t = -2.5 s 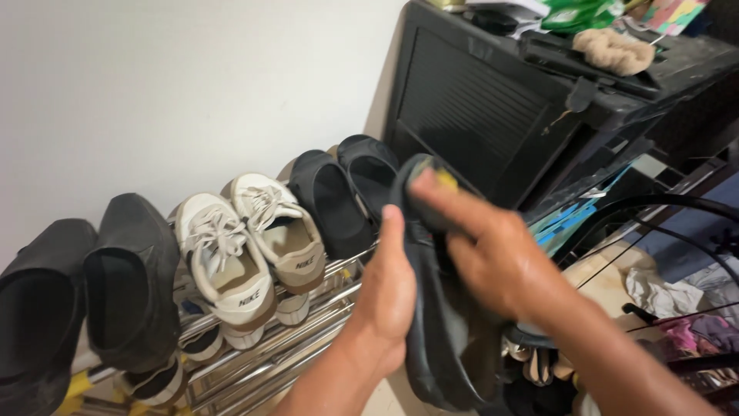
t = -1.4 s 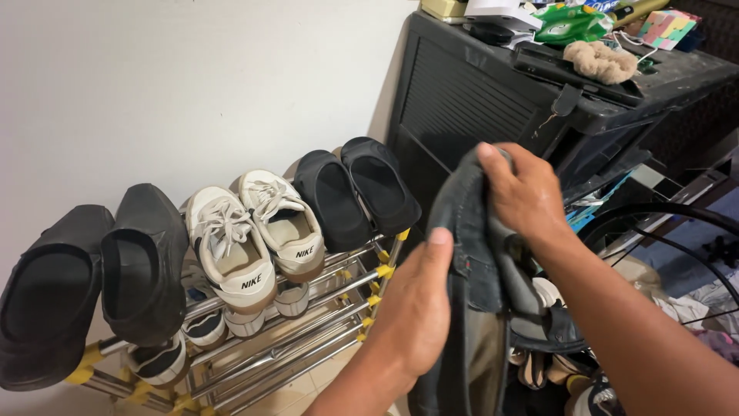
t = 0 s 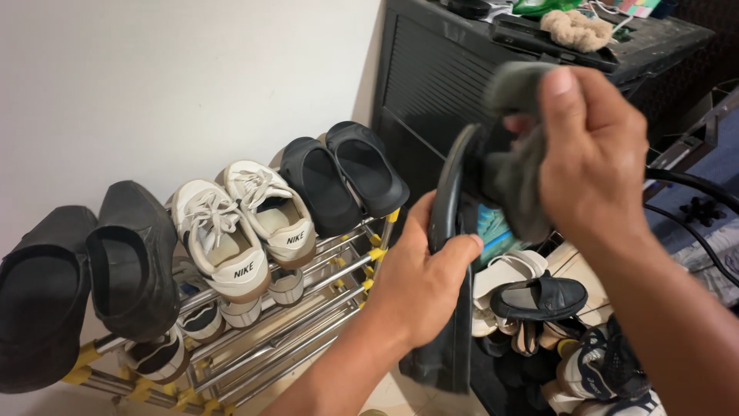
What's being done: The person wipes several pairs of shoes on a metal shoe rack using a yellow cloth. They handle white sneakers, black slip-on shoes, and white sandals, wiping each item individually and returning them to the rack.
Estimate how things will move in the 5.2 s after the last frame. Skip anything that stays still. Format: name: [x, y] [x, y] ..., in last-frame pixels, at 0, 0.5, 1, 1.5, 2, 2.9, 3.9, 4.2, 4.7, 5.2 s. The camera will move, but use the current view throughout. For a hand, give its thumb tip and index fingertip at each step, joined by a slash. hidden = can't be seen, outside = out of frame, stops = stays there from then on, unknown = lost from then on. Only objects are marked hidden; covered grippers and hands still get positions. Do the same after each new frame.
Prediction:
black leather loafer: [455, 260] [475, 242] [486, 246] [465, 238] [493, 228] [501, 260] [419, 205] [410, 208] [381, 192] [375, 196]
yellow and grey cloth: [520, 144] [492, 173] [529, 195] [459, 182] [513, 165] [562, 186] [513, 261] [459, 289] [492, 318] [447, 252]
left hand: [470, 241]/[438, 200] [488, 272]/[443, 200] [465, 302]/[443, 221] [486, 249]/[446, 188] [507, 264]/[462, 193] [454, 209]/[487, 226] [364, 170]/[409, 184] [351, 173]/[405, 181] [315, 167]/[350, 167] [321, 174]/[371, 188]
right hand: [550, 80]/[518, 90] [478, 162]/[483, 142] [511, 145]/[498, 160] [466, 172]/[474, 142] [497, 127]/[494, 129] [557, 115]/[512, 115] [554, 211]/[500, 210] [459, 248]/[440, 222] [544, 246]/[505, 242] [448, 261]/[463, 212]

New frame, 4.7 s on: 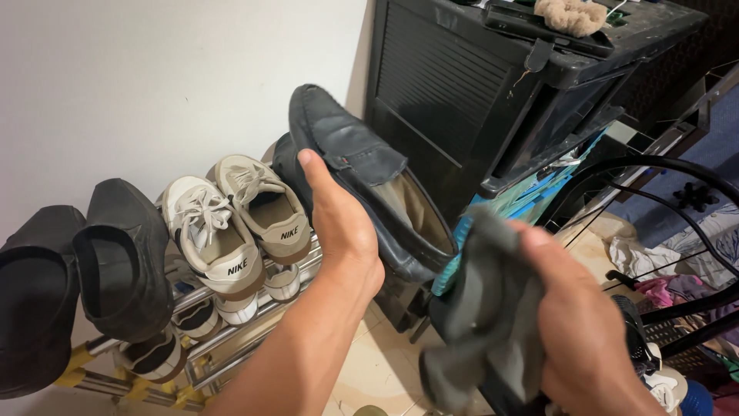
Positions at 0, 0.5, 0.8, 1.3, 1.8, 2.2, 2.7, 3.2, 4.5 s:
black leather loafer: [372, 183] [366, 186] [377, 188] [384, 198] [369, 197] [398, 207] [385, 197] [359, 146] [459, 302]
yellow and grey cloth: [485, 306] [438, 242] [454, 255] [461, 259] [488, 274] [473, 270] [540, 220] [385, 252] [423, 212]
left hand: [303, 158]/[341, 158] [309, 165]/[362, 179] [314, 166]/[362, 186] [314, 165]/[376, 180] [292, 173]/[344, 186] [330, 178]/[374, 196] [318, 161]/[374, 156] [379, 185]/[413, 189] [435, 201]/[443, 183]
right hand: [536, 234]/[498, 230] [439, 251]/[454, 201] [441, 250]/[464, 217] [449, 251]/[459, 241] [542, 237]/[510, 225] [504, 235]/[471, 219] [628, 196]/[544, 175] [396, 242]/[407, 184] [416, 146]/[438, 122]

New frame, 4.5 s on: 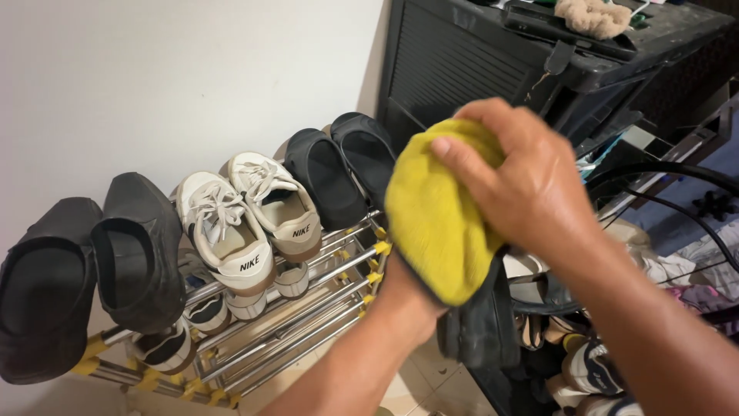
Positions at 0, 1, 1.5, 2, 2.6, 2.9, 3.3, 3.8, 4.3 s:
black leather loafer: [479, 306] [450, 194] [425, 218] [421, 204] [340, 142] [323, 133] [323, 140] [307, 139] [297, 143]
yellow and grey cloth: [445, 214] [517, 237] [439, 350] [443, 316] [413, 255] [404, 241] [373, 202] [351, 203] [345, 202]
left hand: [458, 203]/[464, 185] [384, 161]/[445, 172] [359, 175]/[400, 204] [426, 218]/[422, 228] [337, 152]/[333, 162] [325, 143]/[326, 152] [313, 158]/[317, 166] [296, 156]/[285, 161] [303, 168]/[297, 186]
right hand: [441, 147]/[462, 123] [511, 181]/[473, 195] [445, 243]/[427, 241] [444, 222]/[434, 222] [409, 218]/[412, 215] [400, 212]/[405, 203] [368, 185]/[378, 148] [333, 190]/[343, 154] [325, 193]/[331, 158]

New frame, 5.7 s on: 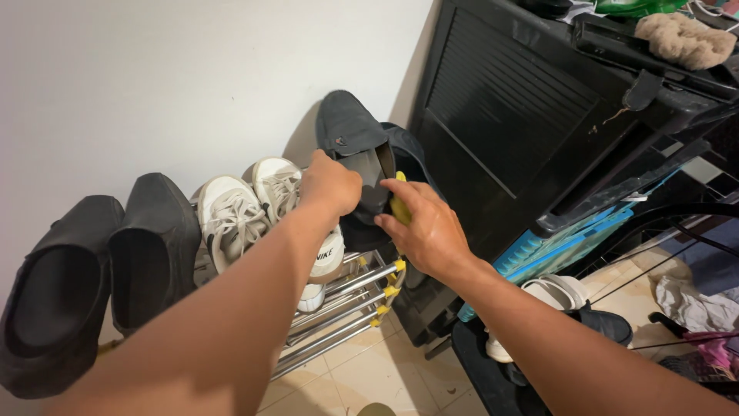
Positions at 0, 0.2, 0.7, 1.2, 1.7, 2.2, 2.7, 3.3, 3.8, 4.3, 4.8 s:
black leather loafer: [356, 150] [342, 142] [203, 179] [206, 216] [211, 220] [213, 223] [208, 224] [212, 240] [182, 247] stops
yellow and grey cloth: [400, 210] [387, 197] [258, 236] [262, 234] [268, 239] [273, 241] [273, 246] [271, 262] [301, 246] [497, 275] [524, 355]
left hand: [351, 174]/[325, 162] [327, 167]/[304, 144] [182, 208]/[157, 187] [202, 229]/[172, 222] [207, 238]/[172, 235] [207, 236]/[170, 240] [195, 253]/[173, 242] [198, 260]/[181, 262] [116, 239]/[127, 225] [419, 289]/[406, 276] [512, 323]/[490, 302]
right hand: [377, 218]/[385, 179] [362, 209]/[370, 173] [229, 258]/[232, 221] [238, 264]/[235, 224] [239, 278]/[237, 232] [256, 267]/[248, 223] [252, 280]/[243, 232] [253, 296]/[244, 244] [317, 237]/[309, 195] [520, 256]/[512, 241] [528, 329]/[534, 305]

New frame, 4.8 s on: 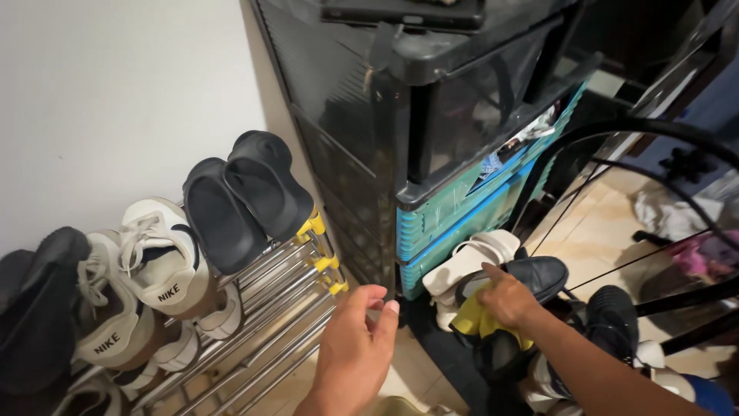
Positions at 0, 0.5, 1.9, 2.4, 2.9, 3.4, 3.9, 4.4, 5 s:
black leather loafer: [522, 281] [520, 285] [532, 267] [348, 316] outside outside outside outside hidden
yellow and grey cloth: [485, 321] [469, 329] [464, 316] [374, 381] [313, 375] [75, 294] [30, 270] [152, 232] [139, 176]
left hand: [394, 307]/[382, 289] [411, 297]/[397, 283] [414, 268]/[410, 284] [392, 282]/[417, 311] [256, 306]/[281, 302] [114, 261]/[161, 236] [54, 281]/[86, 244] [44, 290]/[92, 268] [112, 334]/[146, 309]
right hand: [482, 294]/[489, 266] [462, 309]/[468, 284] [476, 298]/[486, 275] [394, 387]/[386, 339] [334, 314]/[318, 286] [83, 361]/[73, 298] [71, 292]/[54, 263] [147, 214]/[137, 182] [78, 191]/[144, 107]

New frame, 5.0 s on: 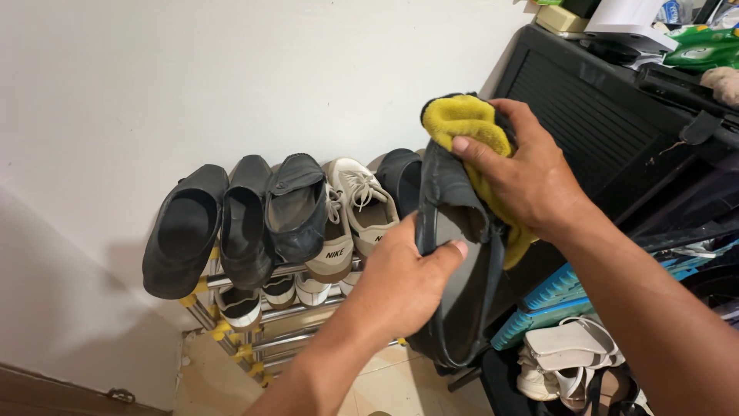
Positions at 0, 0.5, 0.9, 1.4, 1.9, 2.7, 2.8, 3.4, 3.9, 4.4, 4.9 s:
black leather loafer: [456, 243] [445, 205] [449, 206] [442, 213] [448, 223] [409, 287] [387, 290] [427, 287] [437, 294] [448, 250] [430, 226]
yellow and grey cloth: [476, 150] [530, 162] [523, 176] [509, 200] [444, 176] [445, 226] [429, 235] [494, 202] [544, 265] [583, 177] [486, 219]
left hand: [457, 245]/[452, 239] [479, 216]/[463, 233] [441, 204]/[449, 215] [426, 180]/[459, 178] [422, 159]/[493, 156] [521, 294]/[511, 239] [516, 306]/[514, 256] [513, 311]/[499, 283] [511, 344]/[486, 331] [528, 289]/[535, 211] [507, 248]/[517, 246]
right hand: [457, 144]/[493, 108] [533, 137]/[560, 114] [535, 156]/[556, 132] [528, 169]/[522, 147] [456, 198]/[458, 162] [426, 237]/[421, 218] [406, 274]/[399, 247] [516, 191]/[505, 179] [538, 187]/[519, 201] [626, 132]/[593, 129] [501, 265]/[494, 215]

